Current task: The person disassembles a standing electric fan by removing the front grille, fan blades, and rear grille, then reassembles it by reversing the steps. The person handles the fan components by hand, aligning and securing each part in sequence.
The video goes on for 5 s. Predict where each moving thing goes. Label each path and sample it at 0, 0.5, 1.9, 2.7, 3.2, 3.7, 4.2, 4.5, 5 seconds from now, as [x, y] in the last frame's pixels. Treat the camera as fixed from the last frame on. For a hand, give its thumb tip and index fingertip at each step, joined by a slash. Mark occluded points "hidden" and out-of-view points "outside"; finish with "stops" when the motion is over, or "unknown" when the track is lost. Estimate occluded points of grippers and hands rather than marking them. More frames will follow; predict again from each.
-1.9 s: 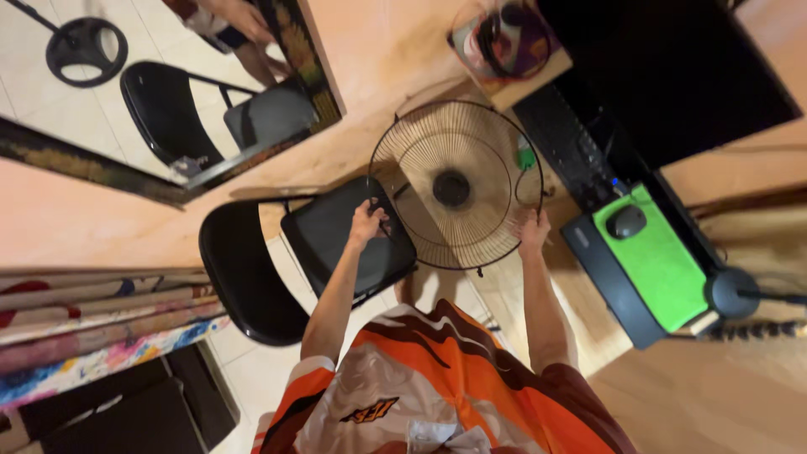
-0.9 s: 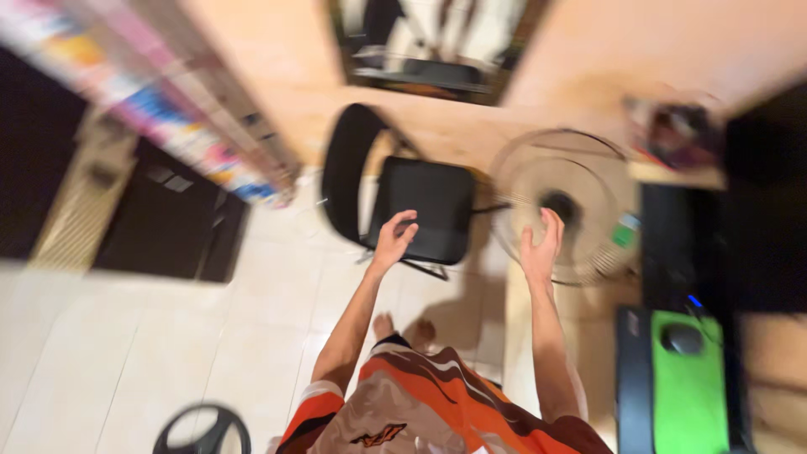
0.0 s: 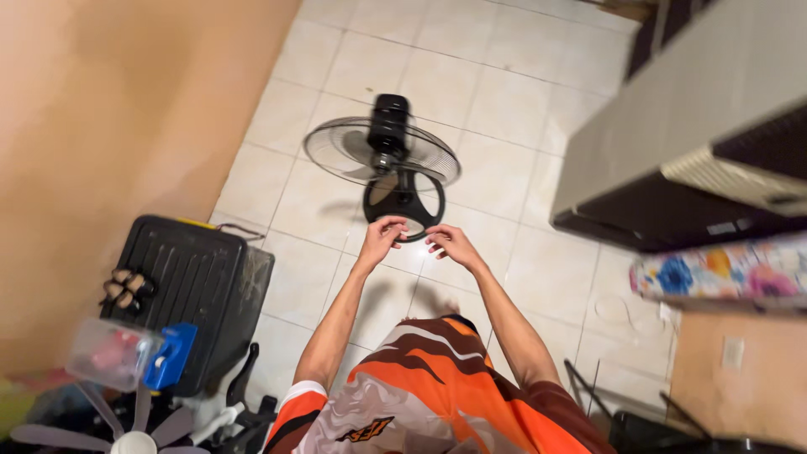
translucent grey fan blade: [383, 163] [383, 163] [416, 140] [415, 136] [416, 133] [410, 131] stops
black blade cap knob: [381, 173] [381, 173] [415, 156] [413, 151] [415, 148] [410, 143] stops
left hand: [400, 225]/[405, 221] [398, 168]/[390, 170] [406, 156]/[407, 152] [398, 150]/[402, 150] [401, 145]/[403, 154] [405, 140]/[403, 153] [399, 139]/[393, 153] [404, 141]/[399, 156] [404, 142]/[399, 160]
right hand: [433, 236]/[428, 233] [403, 174]/[400, 179] [402, 174]/[404, 180] [398, 167]/[400, 172] [422, 160]/[419, 160] [417, 155]/[412, 154] [405, 148]/[404, 157] stops

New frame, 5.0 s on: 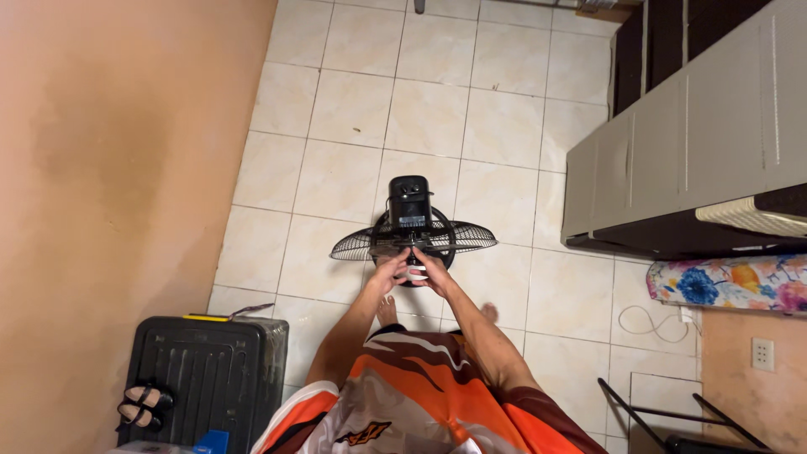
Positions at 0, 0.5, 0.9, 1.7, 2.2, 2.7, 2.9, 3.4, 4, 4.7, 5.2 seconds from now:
translucent grey fan blade: [412, 242] [419, 237] [433, 232] [431, 242] [433, 240] [433, 235] [436, 236] [439, 233] [430, 231] [432, 231] [423, 233]
black blade cap knob: [412, 259] [416, 253] [430, 250] [428, 258] [431, 256] [432, 253] [434, 252] [437, 249] [426, 249] stops
left hand: [412, 244]/[408, 251] [416, 242]/[412, 249] [426, 243]/[417, 251] [425, 243]/[416, 243] [423, 242]/[419, 233] [423, 239]/[420, 229] [424, 240]/[421, 229] [426, 240]/[423, 228] [420, 235]/[420, 232] [422, 237]/[418, 235] [416, 237]/[414, 240]
right hand: [414, 246]/[409, 253] [424, 245]/[415, 252] [439, 244]/[426, 251] [432, 254]/[425, 254] [443, 258]/[439, 254] [443, 260]/[440, 251] [442, 259]/[443, 249] [447, 254]/[450, 241] [432, 248]/[439, 236] [433, 242]/[439, 232] [430, 241]/[436, 236]

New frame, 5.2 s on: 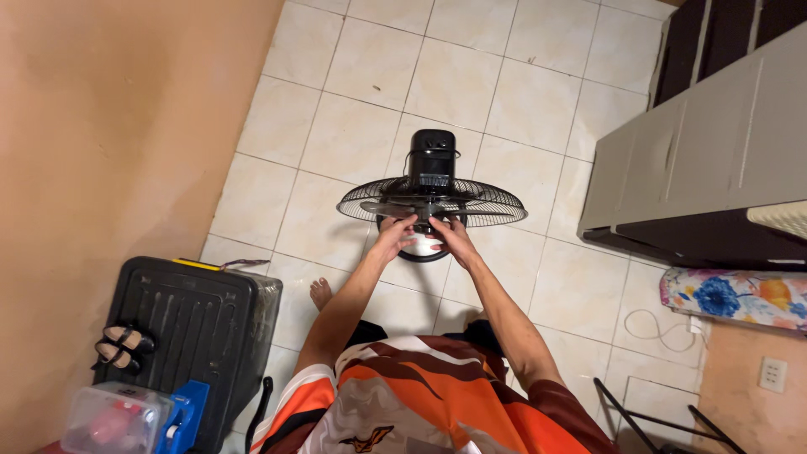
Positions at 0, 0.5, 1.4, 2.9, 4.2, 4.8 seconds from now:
translucent grey fan blade: [426, 209] [427, 207] [431, 213] [441, 251] outside outside
black blade cap knob: [424, 227] [426, 225] [430, 228] [455, 273] outside outside
left hand: [418, 213]/[417, 217] [420, 212]/[420, 216] [425, 216]/[421, 219] [436, 264]/[434, 250] outside outside
right hand: [434, 219]/[440, 213] [432, 216]/[430, 216] [429, 223]/[427, 222] [443, 275]/[444, 275] outside outside

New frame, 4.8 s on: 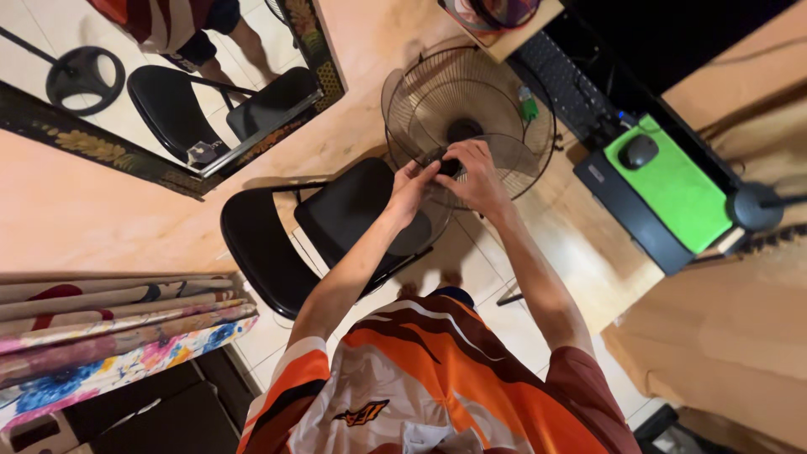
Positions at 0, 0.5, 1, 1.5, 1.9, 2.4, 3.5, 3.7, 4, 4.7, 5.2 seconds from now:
translucent grey fan blade: [444, 161] [455, 151] [465, 149] [465, 149] hidden hidden hidden hidden hidden hidden hidden
black blade cap knob: [450, 166] [457, 141] [464, 145] [447, 168] hidden hidden hidden hidden hidden hidden hidden
left hand: [431, 165]/[434, 163] [448, 144]/[448, 151] [416, 170]/[412, 163] [345, 329]/[338, 324] outside outside outside outside outside outside outside
right hand: [441, 181]/[449, 156] [453, 158]/[456, 130] [456, 159]/[456, 129] [385, 226]/[373, 208] [337, 441]/[318, 442] outside outside outside outside outside outside

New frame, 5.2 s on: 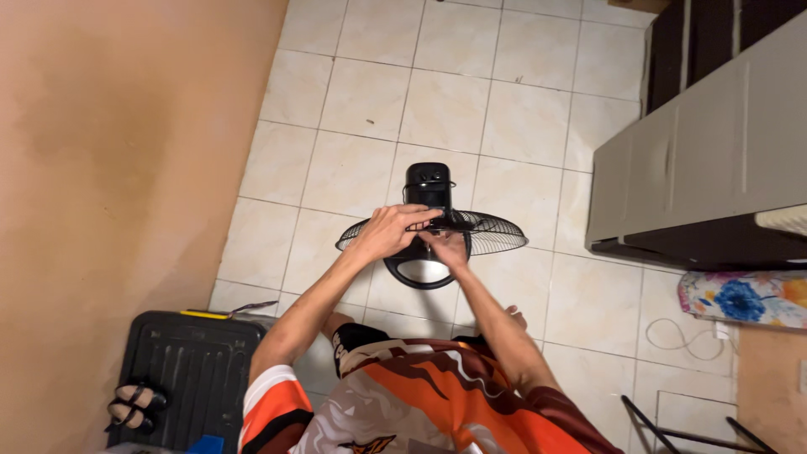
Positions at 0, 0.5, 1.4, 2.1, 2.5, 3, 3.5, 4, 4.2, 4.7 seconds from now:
rear wire grille with open hub: [431, 230] [426, 235] [428, 235] [430, 234] [426, 233] [429, 235] [430, 233] [429, 236] [426, 262] [436, 308]
black plastic locking ring: [429, 232] [423, 240] [426, 239] [429, 238] [431, 237] [432, 240] [431, 241] [426, 275] [450, 298] [483, 329]
left hand: [414, 231]/[439, 213] [416, 233]/[437, 218] [409, 232]/[437, 213] [411, 231]/[440, 211] [411, 229]/[440, 210] [410, 231]/[439, 211] [413, 236]/[440, 212] [410, 234]/[440, 216] [408, 252]/[440, 234] [405, 299]/[437, 277]
right hand: [422, 236]/[427, 243] [432, 239]/[418, 234] [438, 234]/[425, 235] [451, 245]/[441, 240] [460, 237]/[450, 237] [452, 242]/[438, 241] [442, 236]/[436, 236] [432, 261]/[420, 261] [451, 286]/[440, 282] [473, 313]/[481, 324]

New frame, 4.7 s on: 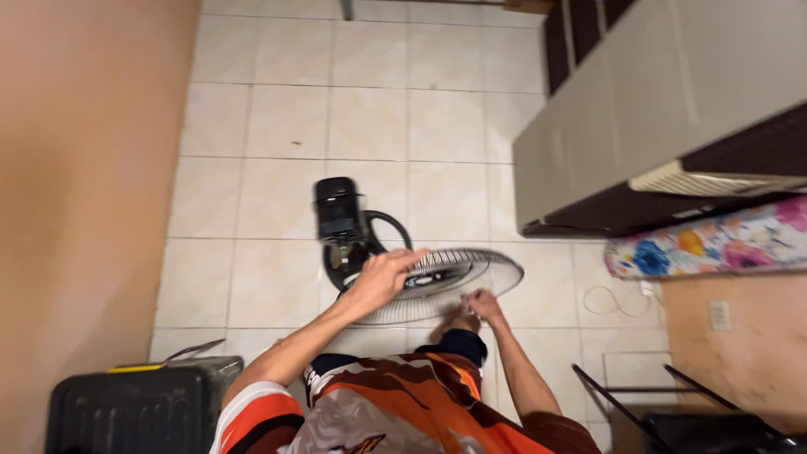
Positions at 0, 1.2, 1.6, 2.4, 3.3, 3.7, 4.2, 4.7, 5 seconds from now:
rear wire grille with open hub: [426, 280] [650, 440] outside outside outside outside outside outside outside
black plastic locking ring: [469, 304] [707, 453] outside outside outside outside outside hidden hidden
left hand: [397, 272]/[426, 247] [496, 263]/[505, 254] [685, 418]/[689, 415] outside outside outside outside outside [595, 413]/[598, 407]
right hand: [458, 290]/[467, 299] outside/[723, 423] outside outside outside outside outside outside outside

